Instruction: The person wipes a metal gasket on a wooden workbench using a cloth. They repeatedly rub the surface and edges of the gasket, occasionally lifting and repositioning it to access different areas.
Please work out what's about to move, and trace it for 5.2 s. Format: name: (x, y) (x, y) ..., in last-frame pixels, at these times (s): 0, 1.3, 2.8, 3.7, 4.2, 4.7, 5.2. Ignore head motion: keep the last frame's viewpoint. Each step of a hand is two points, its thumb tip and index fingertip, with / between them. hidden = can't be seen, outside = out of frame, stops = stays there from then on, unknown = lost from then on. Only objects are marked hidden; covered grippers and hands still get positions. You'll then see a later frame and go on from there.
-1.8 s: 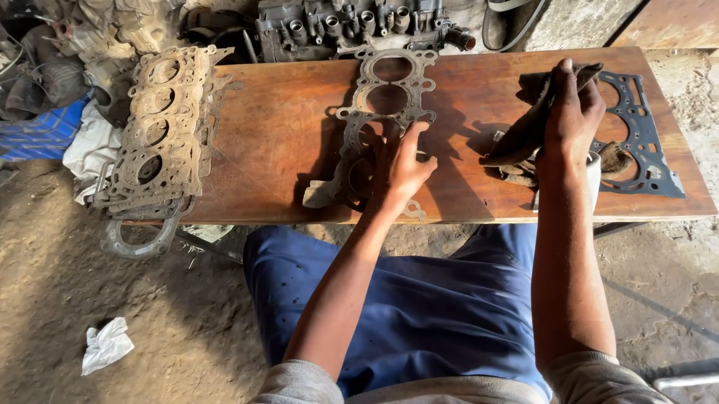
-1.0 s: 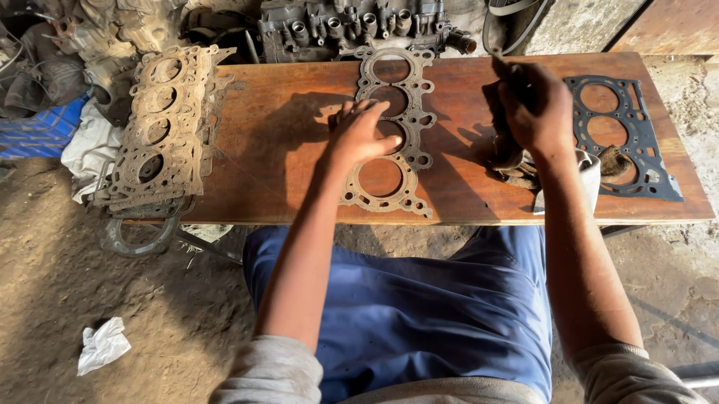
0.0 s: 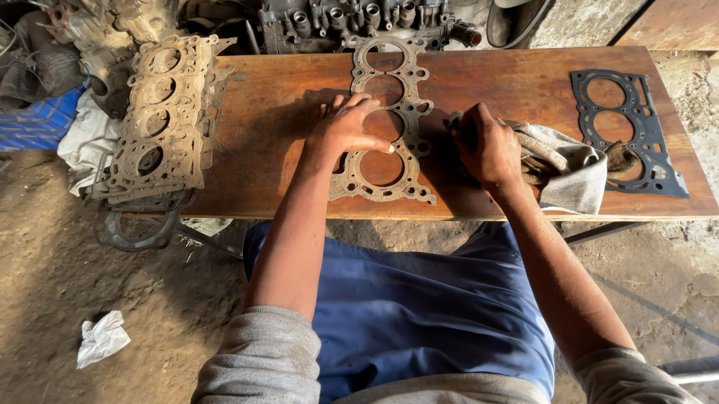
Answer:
dirty brown rag: (467, 144) (453, 154) (453, 157) (455, 161) (463, 165) (463, 179) (454, 150)
right hand: (452, 135)/(468, 126) (435, 148)/(429, 139) (425, 152)/(417, 145) (414, 144)/(413, 127) (419, 158)/(419, 150) (422, 172)/(421, 161) (420, 139)/(415, 128)

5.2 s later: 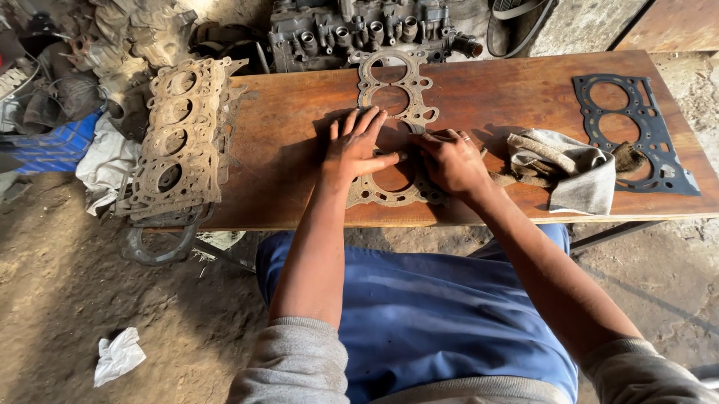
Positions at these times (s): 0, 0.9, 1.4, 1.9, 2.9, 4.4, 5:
dirty brown rag: (458, 164) (476, 149) (471, 163) (469, 164) (468, 171) (474, 186) (474, 170)
right hand: (424, 154)/(419, 144) (463, 139)/(464, 125) (419, 145)/(418, 142) (430, 188)/(412, 165) (410, 181)/(405, 156) (428, 197)/(418, 183) (424, 159)/(423, 152)

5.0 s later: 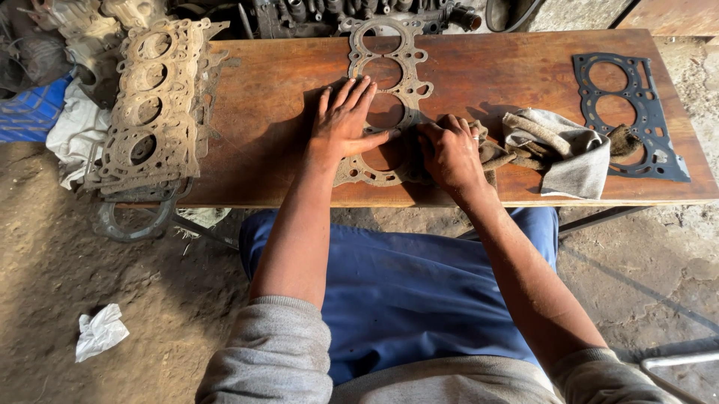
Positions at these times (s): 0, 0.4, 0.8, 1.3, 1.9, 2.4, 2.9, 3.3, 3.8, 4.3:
dirty brown rag: (470, 150) (470, 157) (468, 168) (473, 185) (473, 175) (475, 175) (481, 189) (484, 181) (498, 187) (492, 184)
right hand: (418, 138)/(417, 130) (423, 146)/(415, 128) (422, 155)/(416, 139) (424, 183)/(415, 156) (419, 160)/(416, 149) (422, 167)/(416, 157) (430, 176)/(436, 172) (424, 170)/(428, 171) (443, 183)/(449, 186) (431, 181)/(436, 179)

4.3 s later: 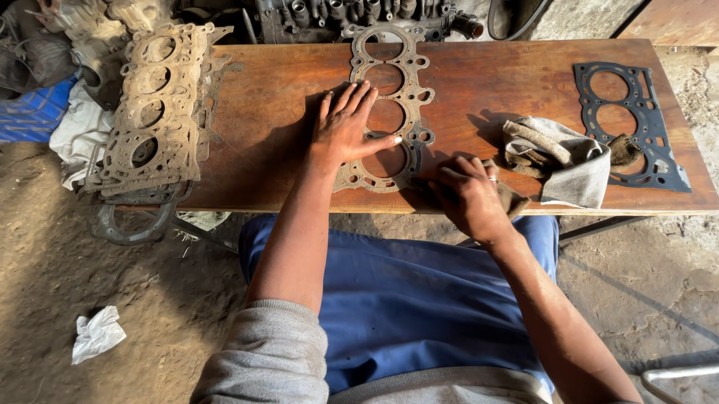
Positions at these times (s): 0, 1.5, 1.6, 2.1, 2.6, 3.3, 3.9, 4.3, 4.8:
dusty four-hole metal head gasket: (384, 105) (384, 107) (385, 107) (386, 106) (386, 106) (386, 106) (367, 120) (356, 131) (355, 131)
dirty brown rag: (490, 191) (504, 190) (506, 190) (502, 190) (500, 190) (504, 196) (501, 190) (498, 183) (502, 167)
left hand: (400, 140)/(375, 91) (402, 139)/(374, 91) (402, 140)/(376, 92) (401, 139)/(374, 91) (403, 138)/(375, 89) (405, 140)/(375, 92) (406, 136)/(359, 105) (409, 139)/(389, 110) (404, 135)/(399, 111)
right hand: (429, 187)/(434, 185) (462, 196)/(445, 195) (464, 192)/(450, 189) (453, 201)/(443, 193) (448, 194)/(441, 190) (459, 177)/(453, 169) (472, 165)/(465, 153) (473, 157)/(469, 144) (455, 158)/(442, 145)

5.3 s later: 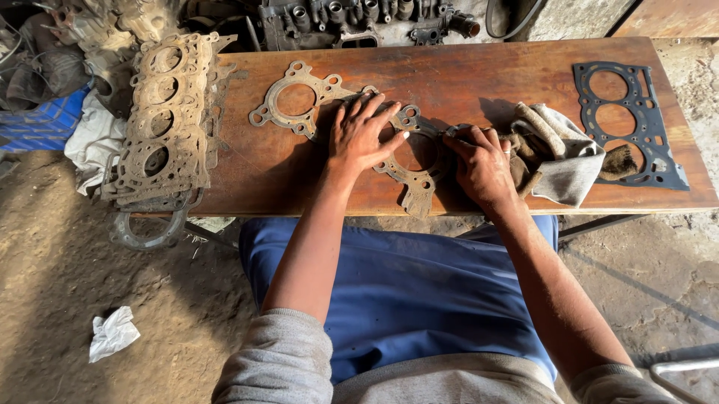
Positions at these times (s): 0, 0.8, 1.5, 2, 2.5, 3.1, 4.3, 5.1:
dirty brown rag: (503, 160) (501, 156) (506, 167) (507, 152) (505, 151) (510, 157) (514, 172) (505, 146)
left hand: (406, 132)/(399, 106) (406, 129)/(397, 104) (404, 129)/(396, 101) (405, 125)/(395, 99) (404, 120)/(390, 96) (403, 124)/(389, 92) (404, 121)/(384, 89) (401, 121)/(380, 92)
right hand: (456, 155)/(445, 141) (455, 152)/(443, 137) (461, 167)/(448, 148) (457, 146)/(447, 132) (454, 146)/(445, 133) (466, 154)/(446, 134) (468, 172)/(448, 149) (460, 124)/(456, 109)

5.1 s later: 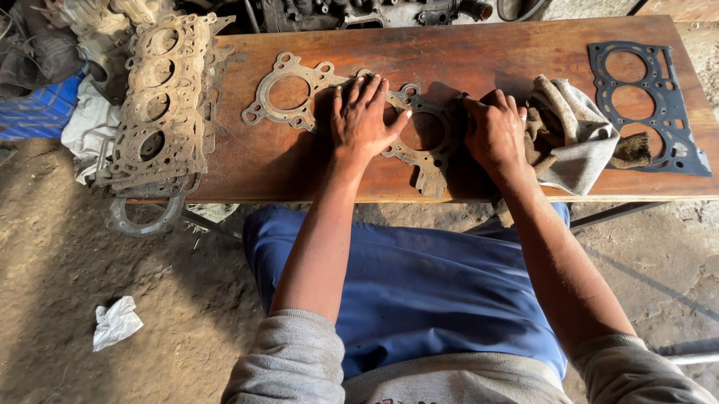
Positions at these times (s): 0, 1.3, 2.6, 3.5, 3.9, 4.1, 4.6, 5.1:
dirty brown rag: (515, 139) (507, 142) (509, 145) (508, 154) (506, 150) (507, 155) (503, 148) (506, 154)
right hand: (467, 117)/(464, 101) (460, 128)/(447, 107) (461, 127)/(448, 106) (460, 144)/(449, 119) (457, 137)/(446, 115) (458, 147)/(447, 119) (452, 131)/(441, 113) (458, 142)/(444, 118)

